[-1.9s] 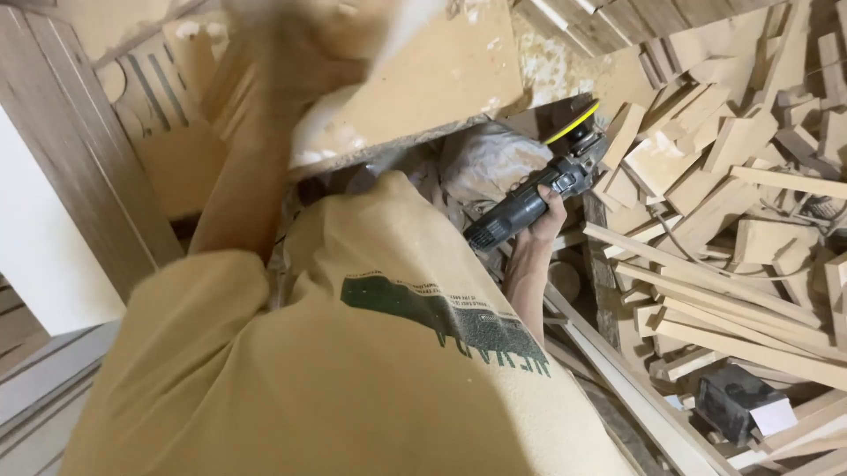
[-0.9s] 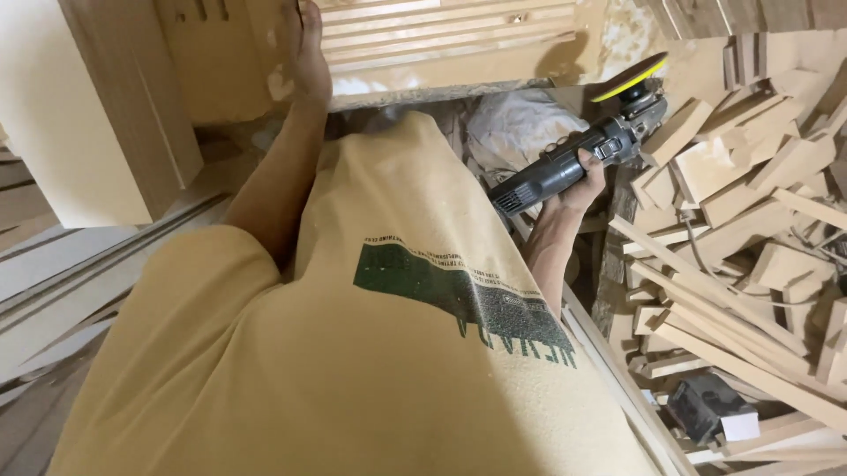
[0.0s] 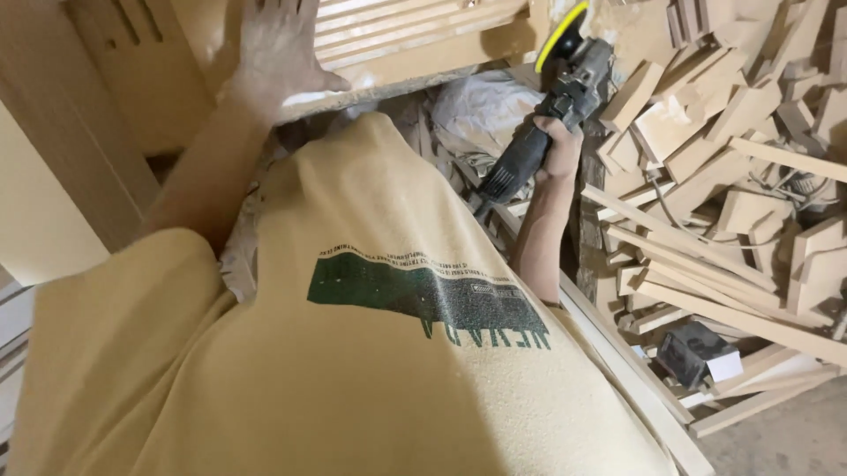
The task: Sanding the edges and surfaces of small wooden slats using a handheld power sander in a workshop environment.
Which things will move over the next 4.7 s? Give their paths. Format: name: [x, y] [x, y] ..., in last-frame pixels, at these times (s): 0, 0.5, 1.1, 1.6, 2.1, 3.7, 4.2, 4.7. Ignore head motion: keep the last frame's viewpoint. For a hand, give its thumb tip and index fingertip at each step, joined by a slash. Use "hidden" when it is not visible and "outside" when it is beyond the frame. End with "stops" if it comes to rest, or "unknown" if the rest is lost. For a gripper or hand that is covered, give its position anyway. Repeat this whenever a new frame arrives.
black power sander with yellow disc: [553, 112] [514, 68] [518, 16] outside outside [494, 73] [512, 65] [521, 66]
thick stack of wooden slats: [404, 24] [368, 33] [360, 26] [360, 29] [353, 31] [355, 41] [365, 36] [401, 32]
left hand: [349, 90]/outside [307, 101]/outside [301, 102]/outside [303, 99]/outside [303, 100]/outside [313, 96]/outside [296, 91]/outside [351, 74]/[332, 22]
right hand: [538, 122]/[535, 118] [506, 111]/[515, 96] [509, 74]/[513, 49] [509, 49]/[513, 21] [486, 37]/outside [505, 124]/[510, 83] [512, 122]/[524, 80] [515, 108]/[524, 97]

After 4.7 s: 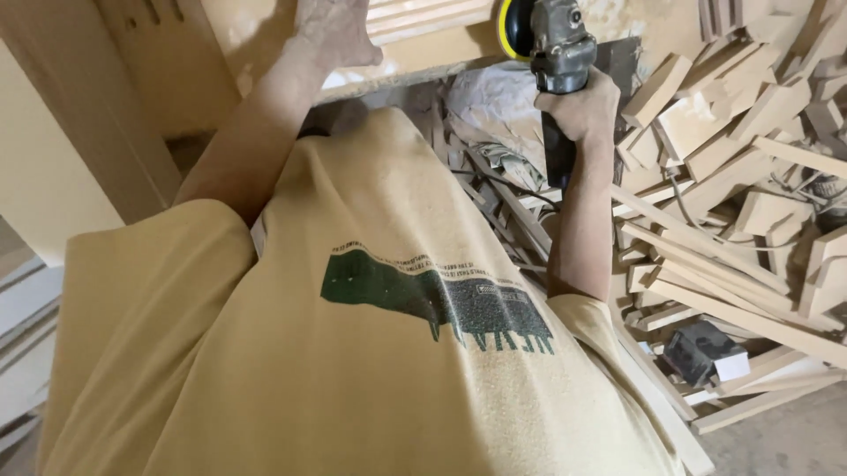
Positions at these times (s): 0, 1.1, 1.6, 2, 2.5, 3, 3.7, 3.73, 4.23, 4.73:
black power sander with yellow disc: [556, 56] [452, 30] [406, 5] outside [379, 41] [504, 24] [467, 2] [437, 12] outside [484, 49]
thick stack of wooden slats: [430, 16] outside outside outside outside outside outside outside outside outside
left hand: [377, 58]/[359, 3] [334, 73]/[308, 2] [327, 71]/outside [327, 71]/outside [333, 69]/outside [333, 71]/outside [334, 67]/outside [336, 67]/outside [340, 71]/outside [348, 60]/outside
right hand: [546, 99]/[555, 88] [467, 94]/[469, 53] [434, 63]/[426, 19] [484, 39]/[482, 6] [416, 93]/[400, 48] [509, 91]/[513, 62] [487, 63]/[487, 25] [467, 68]/[464, 17] [592, 13]/outside [505, 103]/[508, 62]

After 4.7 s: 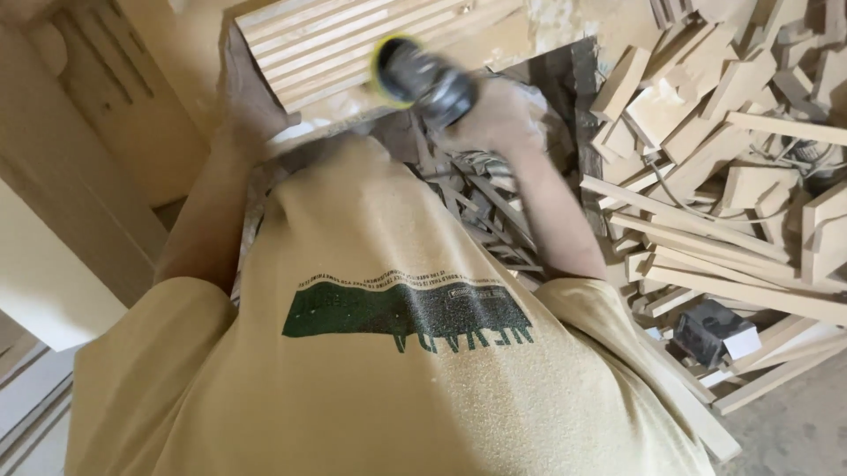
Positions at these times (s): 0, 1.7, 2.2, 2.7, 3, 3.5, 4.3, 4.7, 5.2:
black power sander with yellow disc: [430, 85] [572, 169] [559, 163] [545, 153] [539, 145] [504, 83] outside [388, 16] [381, 23]
thick stack of wooden slats: [364, 42] hidden [376, 36] [333, 49] [329, 50] [334, 52] [334, 48] [338, 51] [340, 44]
right hand: [458, 131]/[456, 92] [571, 172]/[567, 157] [552, 172]/[544, 153] [536, 162]/[529, 142] [526, 156]/[517, 134] [488, 120]/[496, 109] [491, 59]/[480, 29] [403, 57]/[408, 13] [427, 67]/[414, 14]

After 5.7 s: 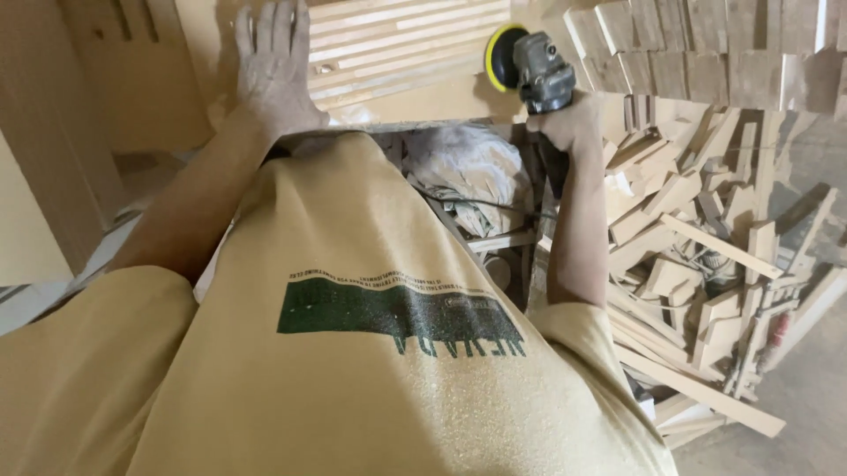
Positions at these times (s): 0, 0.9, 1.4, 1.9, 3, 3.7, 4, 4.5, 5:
black power sander with yellow disc: [540, 77] [485, 76] [541, 85] [527, 81] [351, 81] [306, 59] [445, 37] [377, 118] [383, 129]
thick stack of wooden slats: [390, 50] [369, 60] [372, 60] [391, 72] [380, 58] [382, 48] [376, 47] [387, 61] [376, 67]
left hand: [330, 119]/[302, 1] [330, 114]/[298, 4] [327, 116]/[297, 10] [322, 118]/[306, 48] [278, 122]/[253, 69] [278, 121]/[240, 39] [291, 122]/[233, 30] [287, 120]/[252, 52] unknown
right hand: [537, 124]/[539, 100] [485, 128]/[494, 76] [521, 131]/[534, 108] [514, 125]/[520, 110] [352, 134]/[369, 83] [317, 113]/[340, 57] [451, 99]/[451, 71] [408, 173]/[407, 126] [412, 175]/[414, 136]

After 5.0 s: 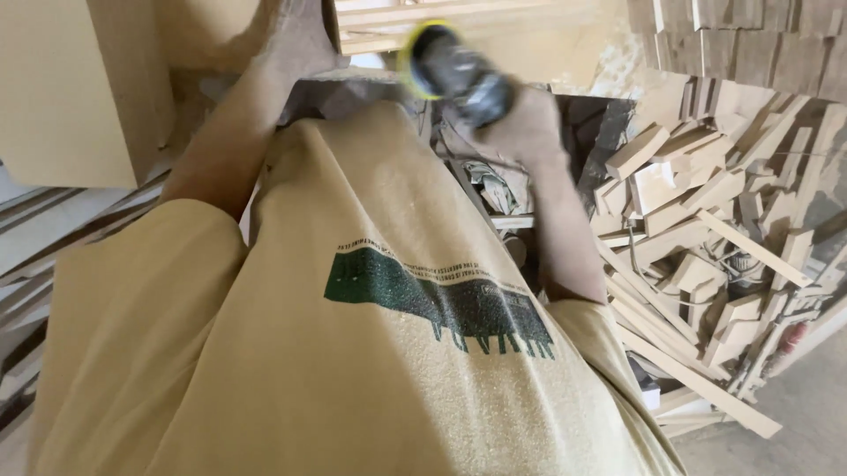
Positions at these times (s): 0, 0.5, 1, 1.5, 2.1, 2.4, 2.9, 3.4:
black power sander with yellow disc: [458, 74] [418, 59] [583, 27] outside [601, 132] [608, 175] [605, 176] [570, 123]
thick stack of wooden slats: [453, 9] [437, 14] [443, 7] outside outside outside outside [78, 106]
right hand: [481, 128]/[488, 86] [456, 110]/[459, 77] [568, 81]/[572, 60] [578, 28]/[601, 3] [598, 136]/[586, 127] [614, 175]/[606, 156] [612, 175]/[599, 154] [577, 127]/[563, 113]

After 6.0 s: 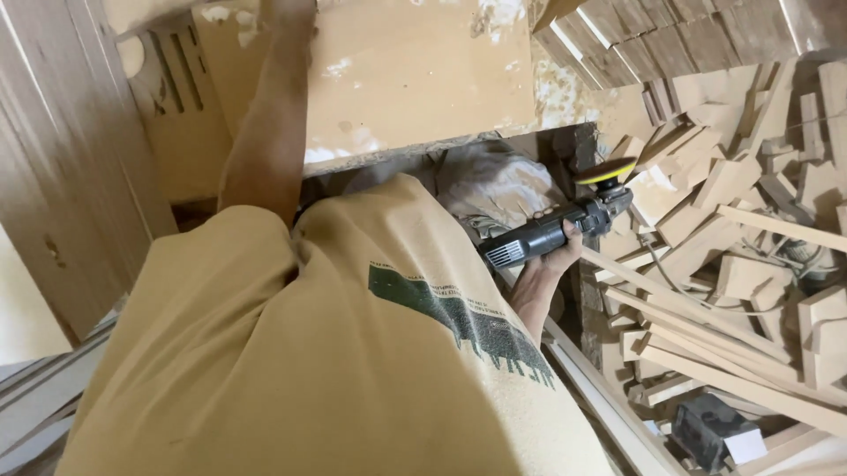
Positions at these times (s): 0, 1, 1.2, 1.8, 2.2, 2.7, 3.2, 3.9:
black power sander with yellow disc: [566, 222] [535, 206] [527, 204] [507, 173] [486, 116] [483, 93] [451, 86] [495, 105]
thinner stack of wooden slats: hidden [378, 88] [378, 89] [351, 100] [348, 107] stops
left hand: outside [323, 151]/[264, 78] [349, 141]/[305, 62] [314, 151]/[284, 72] [305, 157]/[269, 88] stops
right hand: [567, 223]/[562, 207] [532, 209]/[525, 195] [525, 209]/[517, 193] [494, 181]/[497, 174] [485, 160]/[490, 140] [484, 142]/[487, 117] [450, 126]/[460, 101] [489, 151]/[503, 126]

